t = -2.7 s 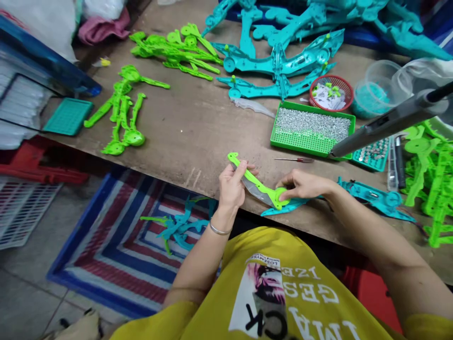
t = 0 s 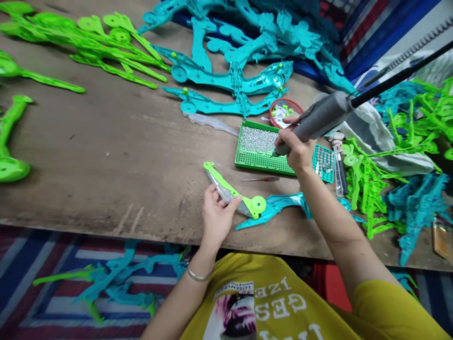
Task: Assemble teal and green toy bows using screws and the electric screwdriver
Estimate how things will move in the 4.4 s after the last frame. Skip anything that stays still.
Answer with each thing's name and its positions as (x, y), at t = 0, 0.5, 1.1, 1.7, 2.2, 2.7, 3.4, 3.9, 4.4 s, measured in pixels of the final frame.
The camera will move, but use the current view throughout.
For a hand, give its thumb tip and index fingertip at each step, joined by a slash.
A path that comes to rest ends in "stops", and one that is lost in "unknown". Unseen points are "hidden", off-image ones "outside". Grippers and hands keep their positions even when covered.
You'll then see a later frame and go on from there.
green bow limb with clear blade: (232, 194) (241, 200) (241, 200) (241, 200) (231, 191) (230, 192) (222, 186) (229, 190) (228, 190)
grey electric screwdriver: (315, 123) (336, 131) (331, 129) (306, 129) (302, 128) (317, 135) (250, 174) (300, 129) (285, 124)
left hand: (242, 195)/(222, 185) (265, 162)/(265, 156) (269, 150)/(265, 141) (243, 143)/(249, 140) (264, 229)/(264, 212) (257, 222)/(264, 210) stops
right hand: (279, 126)/(277, 126) (300, 136)/(296, 130) (294, 136)/(295, 134) (277, 131)/(279, 130) (274, 132)/(278, 130) (278, 140)/(279, 138) (216, 189)/(221, 184) (259, 134)/(263, 129) (254, 125)/(258, 128)

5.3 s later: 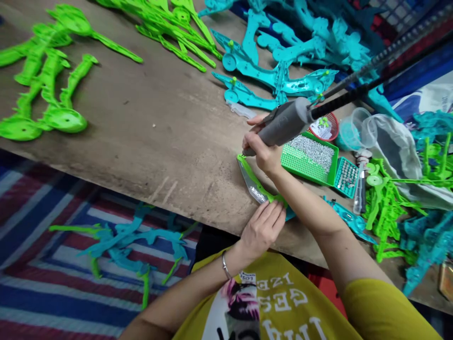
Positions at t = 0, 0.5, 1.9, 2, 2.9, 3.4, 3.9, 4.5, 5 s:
green bow limb with clear blade: (255, 182) (254, 184) (260, 186) (260, 187) (266, 187) (257, 185) (233, 189) stops
teal bow body with wires: (341, 213) (341, 213) (341, 213) (341, 213) (341, 213) (331, 216) (318, 222) stops
grey electric screwdriver: (282, 126) (258, 124) (385, 193) (377, 205) (374, 210) (369, 164) stops
left hand: (277, 219)/(286, 211) (278, 220)/(286, 211) (279, 218)/(273, 195) (280, 219)/(273, 195) (284, 221)/(280, 196) (285, 217)/(285, 191) (266, 228)/(262, 187) (262, 228)/(262, 191) (262, 228)/(262, 193)
right hand: (244, 130)/(246, 124) (225, 140)/(234, 138) (319, 186)/(324, 173) (312, 198)/(318, 186) (314, 200)/(313, 184) (330, 183)/(343, 163) (321, 225)/(314, 220) (274, 213)/(266, 210) (266, 213)/(260, 211)

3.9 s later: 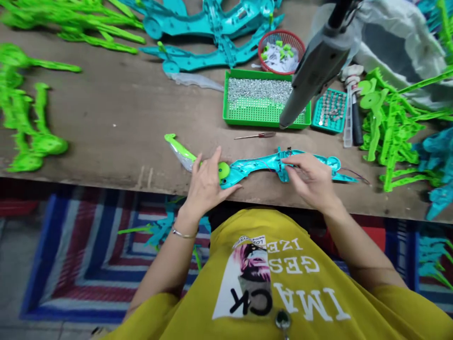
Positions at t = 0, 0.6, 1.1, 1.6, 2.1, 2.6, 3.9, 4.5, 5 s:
green bow limb with clear blade: (188, 157) (185, 157) (185, 155) (184, 154) (186, 154) (185, 157) (178, 160) (174, 155) (170, 150)
teal bow body with wires: (280, 163) (285, 163) (284, 165) (285, 164) (286, 163) (285, 162) (282, 163) (271, 164) (259, 166)
left hand: (243, 187)/(222, 149) (240, 188)/(221, 152) (240, 188)/(223, 154) (240, 188)/(232, 166) (242, 190)/(236, 165) (245, 187)/(238, 171) (239, 184)/(238, 174) unknown
right hand: (288, 167)/(280, 164) (244, 170)/(240, 171) (238, 173)/(235, 174) (243, 166)/(243, 169) (243, 168)/(238, 167) (244, 167)/(239, 168) (259, 167)/(256, 168) (368, 173)/(358, 167) (392, 174)/(398, 164)

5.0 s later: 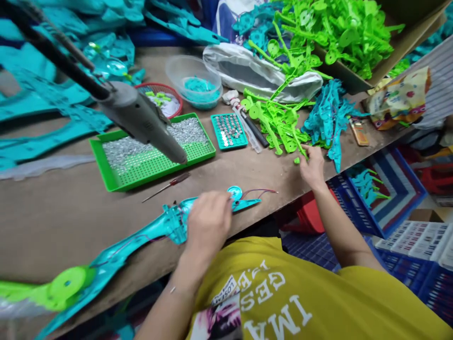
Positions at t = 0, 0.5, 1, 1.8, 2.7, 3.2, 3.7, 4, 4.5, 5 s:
teal bow body with wires: (172, 222) (174, 222) (171, 220) (159, 227) (157, 229) (153, 230) (150, 232) (146, 233) (143, 237) (146, 237)
green bow limb half with round hub: (303, 151) (288, 164) (267, 179) (240, 180) (245, 182) (243, 183) (240, 187) (229, 200) (224, 206) (237, 190)
left hand: (227, 201)/(227, 198) (258, 188)/(262, 187) (211, 233)/(218, 231) (199, 234)/(206, 231) (197, 235)/(203, 233) (194, 236)/(201, 233) (190, 237)/(197, 234) (188, 236)/(194, 232) (211, 202)/(216, 202) (225, 198)/(232, 186)
right hand: (298, 155)/(298, 146) (302, 160)/(307, 156) (277, 158)/(278, 152) (240, 158)/(244, 150) (246, 161)/(254, 157) (242, 162)/(251, 158) (245, 167)/(253, 155) (232, 193)/(232, 193) (227, 207)/(221, 207) (233, 182)/(237, 178)

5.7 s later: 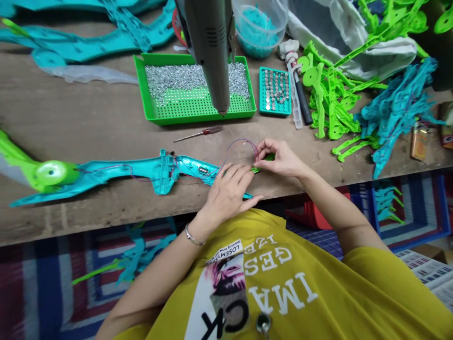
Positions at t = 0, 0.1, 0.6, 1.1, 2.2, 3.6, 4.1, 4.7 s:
left hand: (261, 195)/(257, 175) (261, 196)/(257, 176) (260, 197)/(258, 173) (259, 195)/(259, 170) (251, 174)/(250, 172) (252, 177)/(256, 172) (253, 177)/(256, 172) (251, 182)/(259, 182)
right hand: (255, 166)/(257, 157) (254, 167)/(255, 157) (255, 166)/(253, 157) (261, 166)/(256, 160) (253, 163)/(254, 151) (265, 172)/(263, 163) (265, 166)/(262, 159) (273, 159)/(272, 163)

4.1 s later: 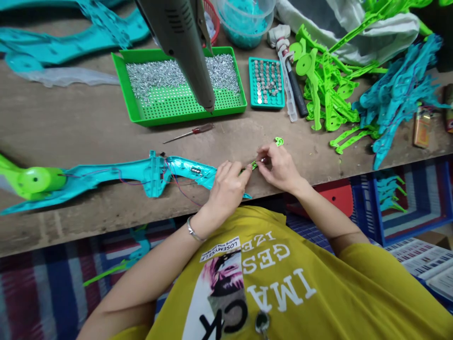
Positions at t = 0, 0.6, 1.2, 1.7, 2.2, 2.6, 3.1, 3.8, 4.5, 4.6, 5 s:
green bow limb half with round hub: (256, 164) (263, 155) (263, 157) (263, 156) (262, 156) (263, 157) (263, 156) (263, 156) (247, 168) (247, 168) (243, 170)
left hand: (248, 174)/(252, 170) (246, 181)/(255, 180) (250, 180)/(255, 178) (250, 180)/(254, 178) (251, 180)/(253, 178) (251, 179)/(254, 178) (251, 179)/(256, 178) (248, 177)/(254, 175) (249, 180)/(244, 180) (246, 178)/(242, 179) (239, 177)/(235, 177)
right hand: (260, 163)/(256, 156) (268, 156)/(267, 160) (274, 157)/(271, 159) (275, 161)/(272, 161) (272, 153)/(271, 153) (273, 152)/(270, 155) (273, 153)/(270, 156) (275, 158)/(269, 161) (250, 164)/(246, 166) stops

